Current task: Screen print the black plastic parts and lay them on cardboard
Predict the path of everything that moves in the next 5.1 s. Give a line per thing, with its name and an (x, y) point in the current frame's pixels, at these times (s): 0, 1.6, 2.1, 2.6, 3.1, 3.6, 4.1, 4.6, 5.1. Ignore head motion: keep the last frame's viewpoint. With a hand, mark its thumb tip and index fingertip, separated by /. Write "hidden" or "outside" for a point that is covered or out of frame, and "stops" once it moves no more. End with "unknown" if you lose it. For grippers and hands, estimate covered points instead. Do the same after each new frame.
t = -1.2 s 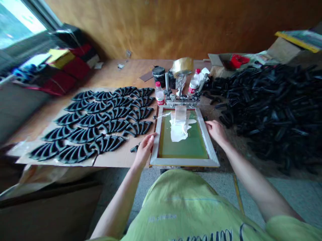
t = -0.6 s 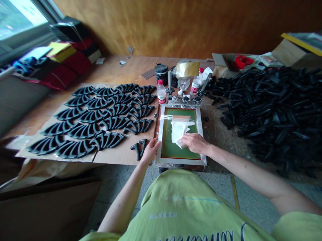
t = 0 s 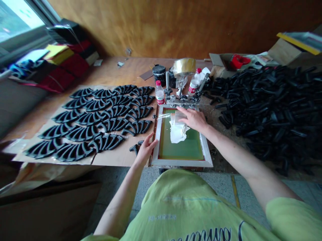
yellow-edged screen printing frame: (181, 137) (206, 88) (206, 88) (186, 134) (179, 135) (180, 134) (198, 109) (206, 88) (206, 88)
wooden squeegee: (180, 117) hidden hidden (181, 107) (178, 134) (179, 135) (182, 93) stops
curved black plastic handle: hidden hidden (182, 134) hidden hidden hidden (181, 136) (169, 144) (123, 155)
left hand: (157, 139)/(155, 134) (134, 154)/(133, 150) (135, 122)/(140, 124) (149, 124)/(156, 126) (160, 141)/(157, 135) (160, 141)/(157, 136) (140, 101)/(154, 103) (175, 143)/(181, 146) (129, 152)/(135, 157)

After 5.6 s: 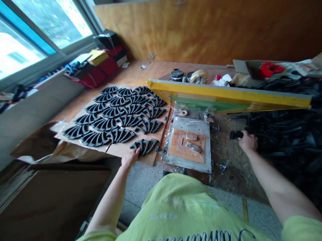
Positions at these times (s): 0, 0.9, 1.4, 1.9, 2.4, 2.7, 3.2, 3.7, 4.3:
yellow-edged screen printing frame: (221, 96) (211, 117) (191, 140) (190, 140) (195, 141) (226, 93) (224, 95) stops
wooden squeegee: (196, 101) (196, 101) (188, 127) (188, 140) (194, 116) hidden hidden hidden hidden
curved black plastic handle: (236, 135) (190, 141) hidden hidden hidden (191, 141) (164, 148) (131, 149) (130, 149)
right hand: (240, 137)/(243, 132) (201, 144)/(196, 140) (191, 130)/(191, 125) (193, 144)/(189, 144) (209, 114)/(211, 107) (196, 140)/(200, 140) (189, 145)/(187, 145) (244, 142)/(241, 140) (241, 144)/(237, 143)

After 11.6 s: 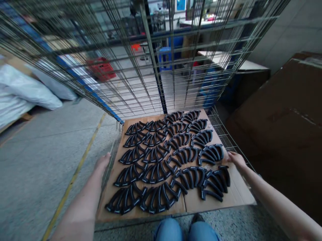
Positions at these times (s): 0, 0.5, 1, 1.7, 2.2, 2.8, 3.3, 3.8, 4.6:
cardboard sheet with rows of black parts: (170, 161) (166, 155) stops
hinged wire rack shelf: (158, 60) (148, 76) (151, 76) (164, 133) (166, 130) (164, 128) (169, 142) (169, 147) (169, 148)

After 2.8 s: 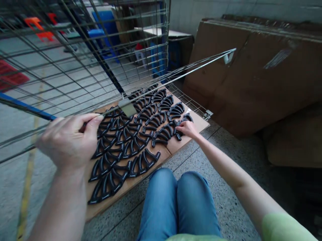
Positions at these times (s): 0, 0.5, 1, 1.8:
hinged wire rack shelf: (126, 102) (137, 115) (142, 124) (142, 125)
left hand: (101, 117)/(97, 116) (129, 144)/(128, 144) (147, 159)/(147, 161) (148, 159)/(148, 162)
right hand: (176, 128)/(179, 130) (187, 126)/(189, 128) (167, 155)/(170, 154) (166, 157)/(168, 155)

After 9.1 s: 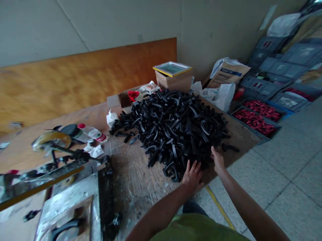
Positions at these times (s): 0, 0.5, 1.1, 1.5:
left hand: (205, 184)/(202, 172) (200, 182)/(196, 171) (191, 178)/(189, 169) (180, 175)/(179, 168)
right hand: (211, 147)/(209, 150) (205, 145)/(204, 147) (194, 141)/(194, 140) (182, 143)/(182, 143)

